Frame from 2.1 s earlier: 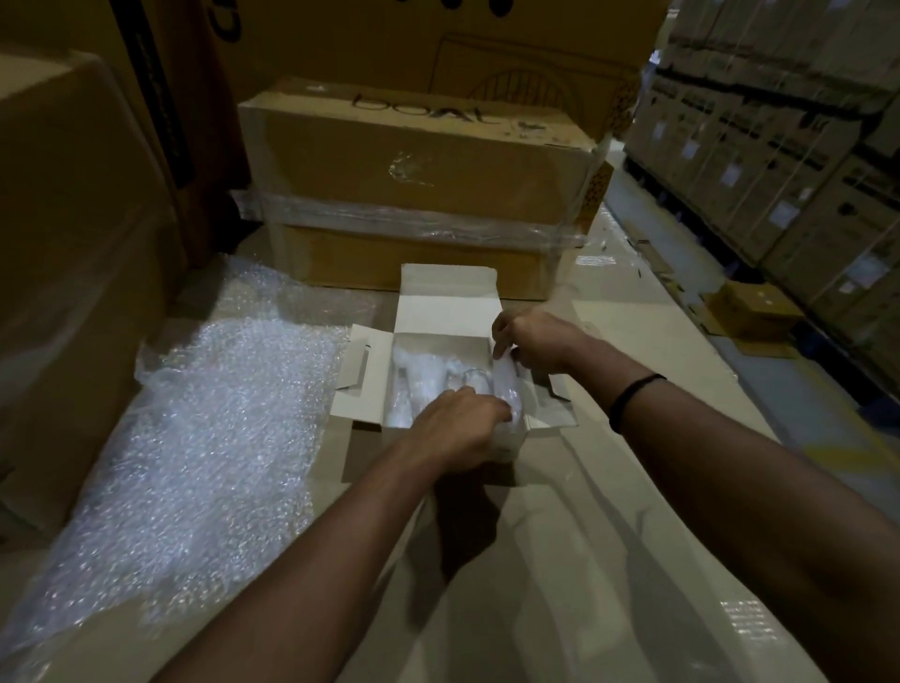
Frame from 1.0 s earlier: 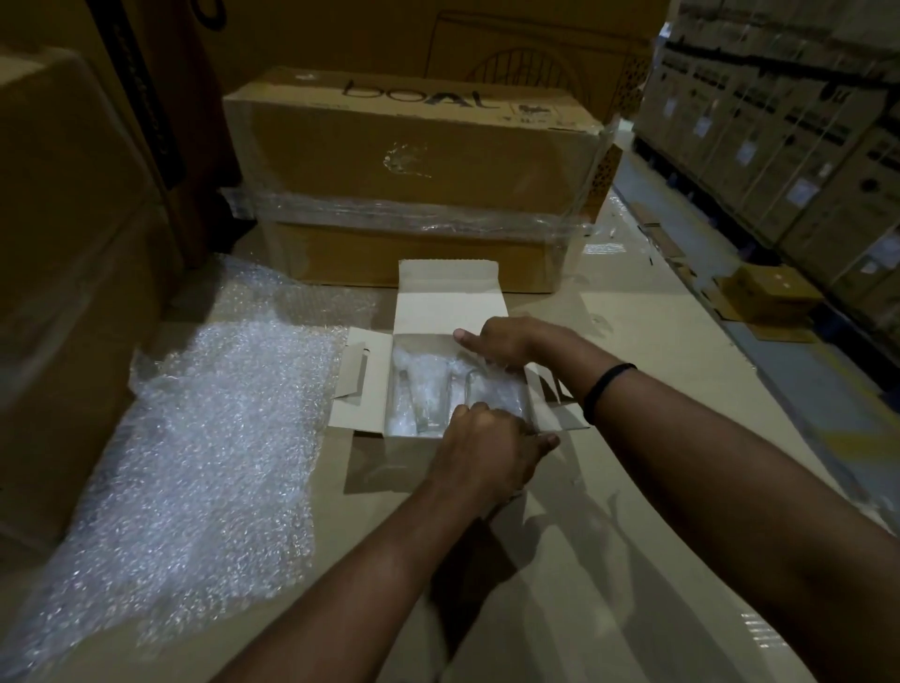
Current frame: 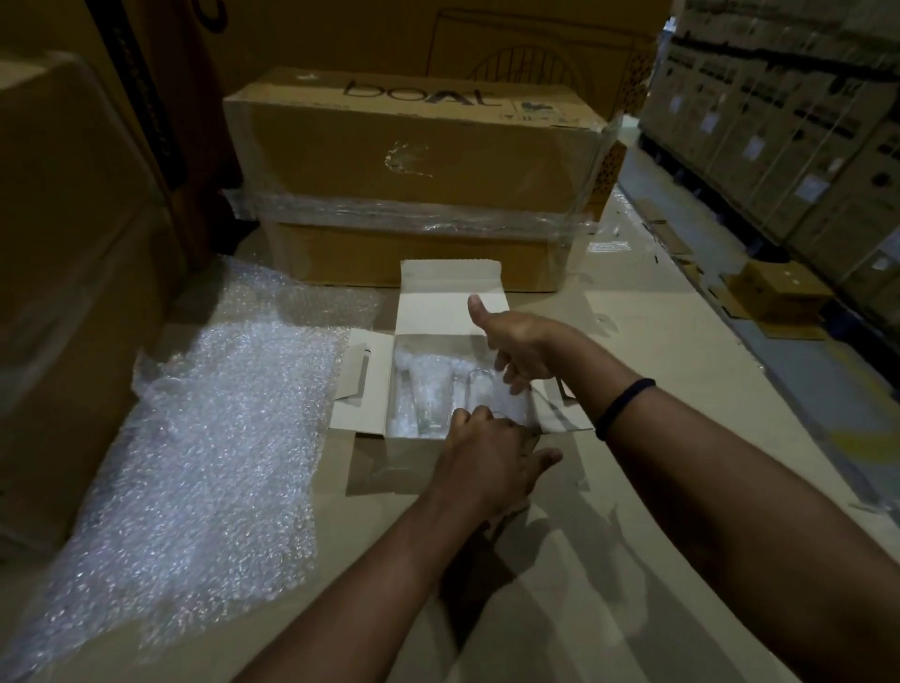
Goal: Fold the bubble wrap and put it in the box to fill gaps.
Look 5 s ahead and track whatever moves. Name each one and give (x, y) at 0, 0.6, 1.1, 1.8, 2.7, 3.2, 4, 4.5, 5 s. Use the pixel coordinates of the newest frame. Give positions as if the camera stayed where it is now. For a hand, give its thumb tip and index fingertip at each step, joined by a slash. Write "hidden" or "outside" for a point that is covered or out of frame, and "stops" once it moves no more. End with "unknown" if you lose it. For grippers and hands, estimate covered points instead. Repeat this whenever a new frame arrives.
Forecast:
bubble wrap sheet: (202, 465) (202, 465) (202, 465) (202, 465) (183, 495) (166, 531) (99, 524) (106, 556) (106, 580)
left hand: (558, 442)/(530, 442) (548, 442)/(503, 458) (552, 448)/(521, 451) (483, 443)/(426, 410) (208, 500)/(202, 488) (128, 534)/(142, 517) outside/(4, 604) outside outside
right hand: (470, 300)/(491, 338) (484, 316)/(502, 363) (445, 317)/(470, 358) (378, 313)/(400, 363) (315, 557)/(336, 495) (322, 544)/(330, 501) (182, 531)/(198, 487) (182, 485)/(218, 457) (219, 528)/(218, 542)

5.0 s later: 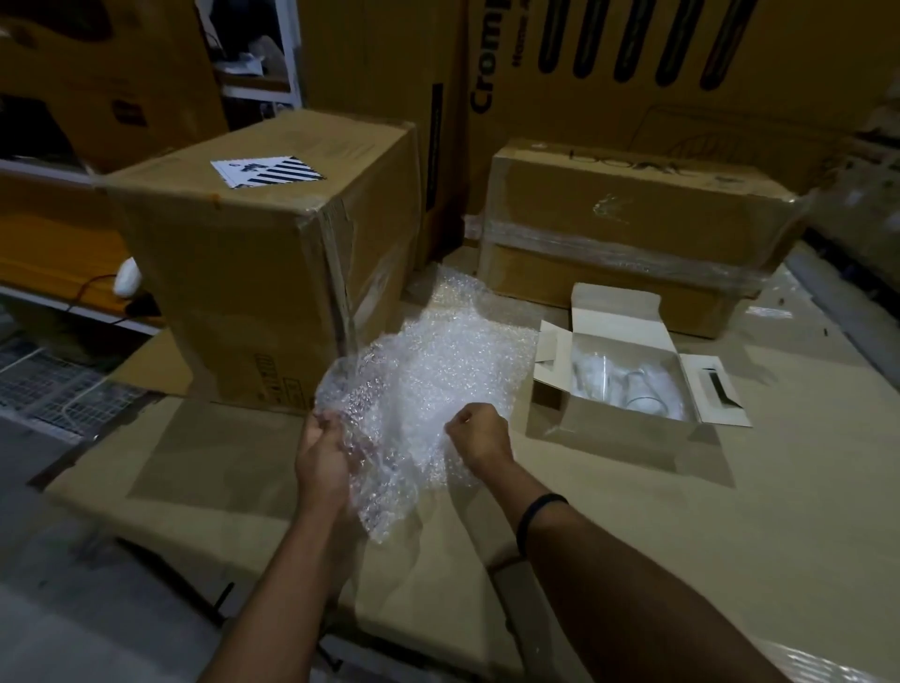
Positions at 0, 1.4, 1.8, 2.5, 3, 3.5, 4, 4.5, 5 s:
bubble wrap sheet: (398, 430) (665, 514) (668, 528) (719, 554) (716, 545) (707, 532) (690, 532) (686, 534) (683, 538)
left hand: (334, 417)/(342, 405) (592, 497)/(576, 473) (608, 483)/(589, 447) (632, 527)/(628, 491) (666, 570)/(650, 500) (644, 478)/(635, 505) (647, 474)/(635, 449) (646, 529)/(644, 484) (638, 518)/(638, 493)
right hand: (453, 427)/(452, 436) (734, 541)/(764, 525) (673, 593)/(671, 550) (814, 535)/(823, 540) (728, 602)/(737, 556) (761, 526)/(752, 524) (755, 538)/(743, 518) (731, 572)/(721, 518) (741, 568)/(721, 530)

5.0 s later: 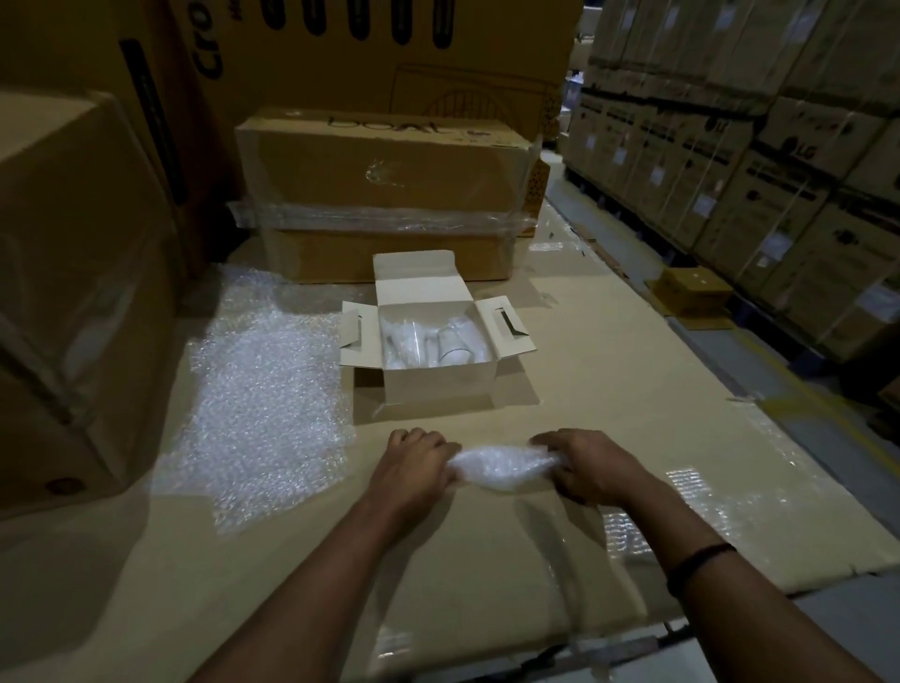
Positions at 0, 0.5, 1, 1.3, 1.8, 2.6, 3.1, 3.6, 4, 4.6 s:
bubble wrap sheet: (503, 466) (453, 385) (432, 339) (430, 350) (427, 349) (425, 348) (425, 345) (429, 355) (430, 342) (432, 344)
left hand: (466, 465)/(463, 442) (401, 432)/(421, 400) (399, 349)/(433, 335) (434, 357)/(424, 368) (429, 350)/(428, 355) (445, 350)/(428, 382) (464, 338)/(432, 359) (464, 339)/(433, 380) (437, 343)/(413, 365) (280, 435)/(281, 453)
right hand: (551, 471)/(534, 445) (494, 354)/(479, 348) (448, 296)/(434, 294) (441, 308)/(436, 306) (450, 313)/(428, 314) (418, 288)/(430, 325) (411, 283)/(434, 330) (403, 306)/(430, 348) (425, 254)/(421, 306) (373, 476)/(379, 450)

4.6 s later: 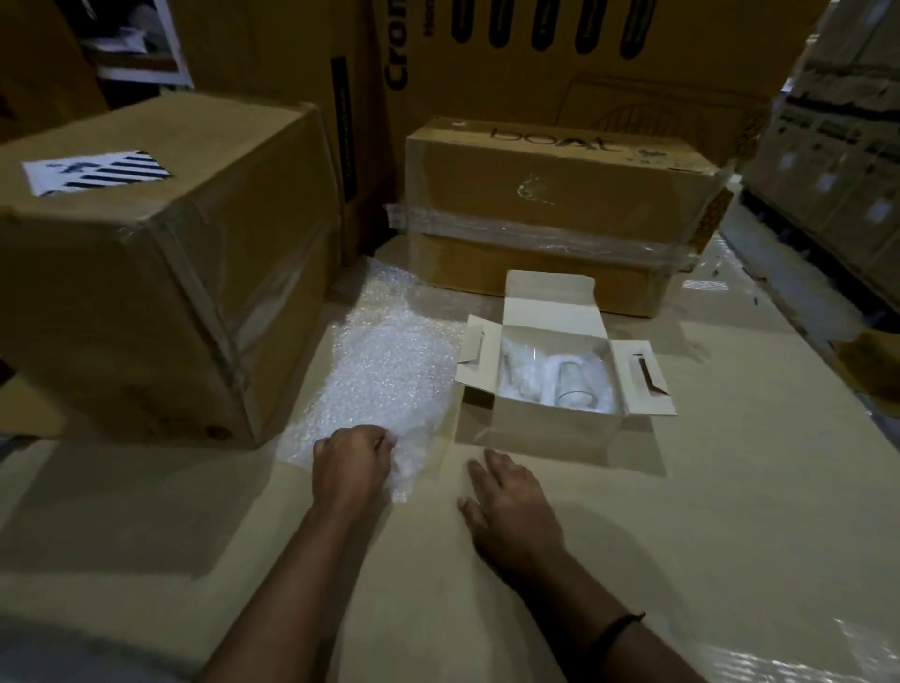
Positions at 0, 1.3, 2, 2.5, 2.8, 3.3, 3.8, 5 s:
bubble wrap sheet: (382, 401) (501, 527) (536, 524) (549, 521) (558, 491) (539, 498) (546, 522) (534, 369)
left hand: (387, 436)/(385, 453) (479, 494)/(482, 493) (514, 513)/(497, 482) (528, 577)/(520, 522) (500, 484)/(493, 445) (451, 477)/(482, 466) (495, 501)/(512, 475) (502, 399)/(506, 391)
right hand: (465, 503)/(475, 475) (581, 486)/(578, 506) (591, 520)/(589, 474) (608, 610)/(590, 497) (628, 493)/(622, 505) (647, 524)/(611, 499) (602, 494)/(591, 462) (564, 340)/(561, 331)

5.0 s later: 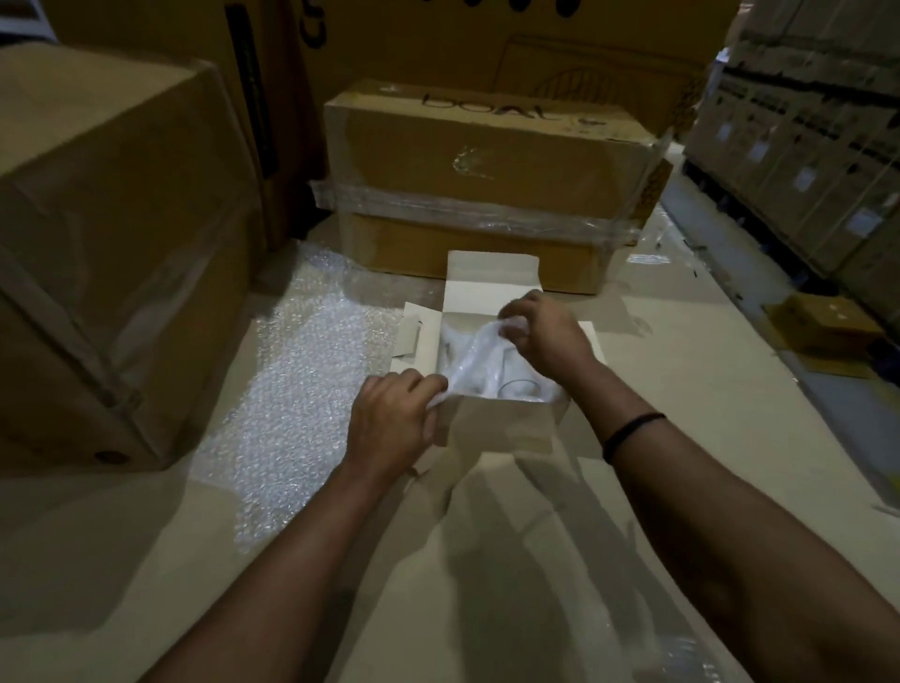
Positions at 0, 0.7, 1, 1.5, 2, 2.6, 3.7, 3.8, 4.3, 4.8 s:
bubble wrap sheet: (472, 360) (459, 355) (454, 349) (454, 341) (450, 356) (448, 354) (449, 357) (448, 356) (446, 363) (446, 363)
bubble wrap sheet: (302, 415) (302, 415) (302, 415) (302, 415) (302, 415) (302, 415) (302, 415) (302, 415) (312, 398) (310, 408)
left hand: (435, 398)/(440, 389) (476, 373)/(449, 393) (466, 386)/(450, 394) (495, 368)/(456, 383) (504, 375)/(449, 376) (502, 372)/(451, 399) (506, 372)/(453, 381) (503, 373)/(453, 381) (314, 470)/(314, 474) (308, 442)/(314, 438)
right hand: (502, 328)/(500, 318) (457, 319)/(452, 318) (470, 313)/(452, 315) (430, 274)/(451, 328) (407, 295)/(439, 337) (418, 278)/(442, 318) (407, 299)/(436, 333) (413, 292)/(435, 329) (388, 437)/(381, 426) (377, 481)/(381, 446)

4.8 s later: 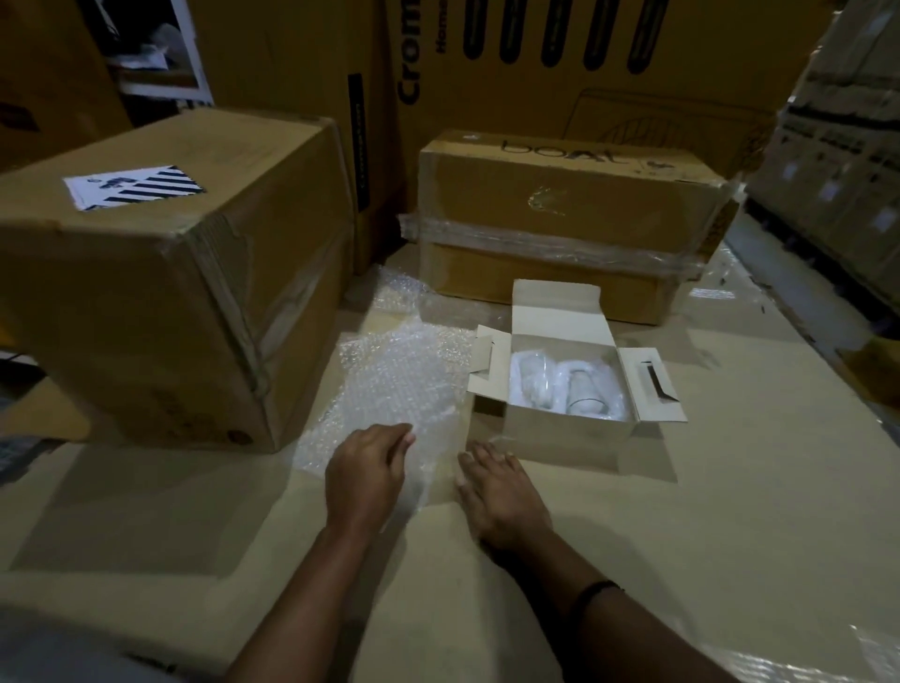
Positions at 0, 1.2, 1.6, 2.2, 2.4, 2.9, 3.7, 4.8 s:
bubble wrap sheet: (401, 408) (538, 513) (551, 527) (570, 527) (622, 533) (659, 539) (636, 533) (584, 403)
left hand: (407, 434)/(408, 432) (539, 526)/(521, 491) (513, 518)/(488, 485) (515, 530)/(492, 469) (588, 572)/(600, 504) (613, 552)/(582, 507) (565, 504)/(563, 486) (502, 370)/(509, 360)
right hand: (460, 477)/(460, 448) (676, 494)/(683, 461) (608, 531)/(610, 484) (623, 483)/(610, 476) (595, 447)/(598, 441) (710, 514)/(719, 487) (694, 531)/(710, 536) (647, 386)/(667, 386)

